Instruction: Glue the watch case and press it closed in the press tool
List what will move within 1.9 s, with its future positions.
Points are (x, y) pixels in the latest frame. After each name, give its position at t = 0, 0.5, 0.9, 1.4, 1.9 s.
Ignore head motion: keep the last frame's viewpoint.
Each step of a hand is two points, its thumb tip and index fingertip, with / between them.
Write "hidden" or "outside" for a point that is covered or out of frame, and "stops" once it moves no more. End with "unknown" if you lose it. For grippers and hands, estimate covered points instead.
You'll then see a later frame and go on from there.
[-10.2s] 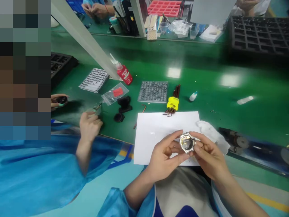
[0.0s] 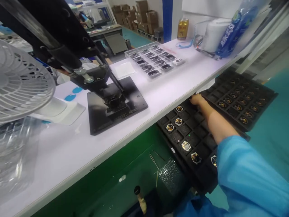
black watch case: hidden (189, 110) (190, 165) (175, 199) outside
right hand: (183, 96)/(185, 92) (188, 106)/(189, 106) (189, 169)/(185, 152) (176, 207)/(172, 177) outside

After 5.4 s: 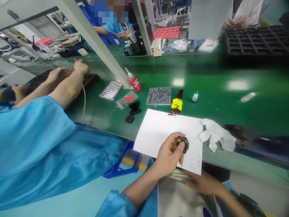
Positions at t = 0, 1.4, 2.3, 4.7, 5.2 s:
black watch case: (182, 144) (173, 135) (172, 134) (176, 134) (176, 134)
translucent glue bottle with teal needle tip: (195, 97) (195, 97) (211, 126) hidden hidden
left hand: (188, 143)/(184, 138) (181, 144)/(174, 128) (177, 143)/(173, 129) (180, 142)/(178, 129) (180, 142)/(178, 129)
right hand: (188, 189)/(184, 179) (196, 104)/(205, 90) (225, 128)/(209, 120) unknown

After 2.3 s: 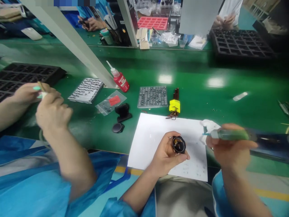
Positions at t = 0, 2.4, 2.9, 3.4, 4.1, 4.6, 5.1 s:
translucent glue bottle with teal needle tip: (228, 135) hidden hidden (209, 143) stops
left hand: (189, 158)/(178, 137) (185, 150)/(181, 135) (185, 150)/(181, 135) (185, 151)/(182, 137) stops

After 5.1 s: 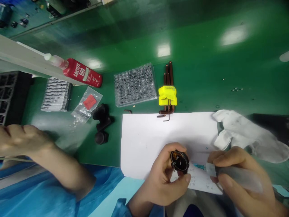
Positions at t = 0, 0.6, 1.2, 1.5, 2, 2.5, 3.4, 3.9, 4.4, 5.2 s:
black watch case: (180, 161) (172, 156) (174, 155) (175, 156) (175, 155) (177, 157) (177, 158) (176, 159) (181, 157) (161, 156)
translucent glue bottle with teal needle tip: (231, 174) (230, 173) (226, 166) (226, 165) (226, 164) (223, 168) (223, 171) (224, 136) (225, 110) hidden
left hand: (188, 176)/(183, 153) (178, 177)/(176, 144) (183, 176)/(178, 144) (186, 176)/(179, 145) (187, 173)/(180, 145) (187, 176)/(181, 146) (187, 176)/(182, 147) (188, 178)/(179, 153) (193, 174)/(186, 149) (169, 164)/(165, 149)

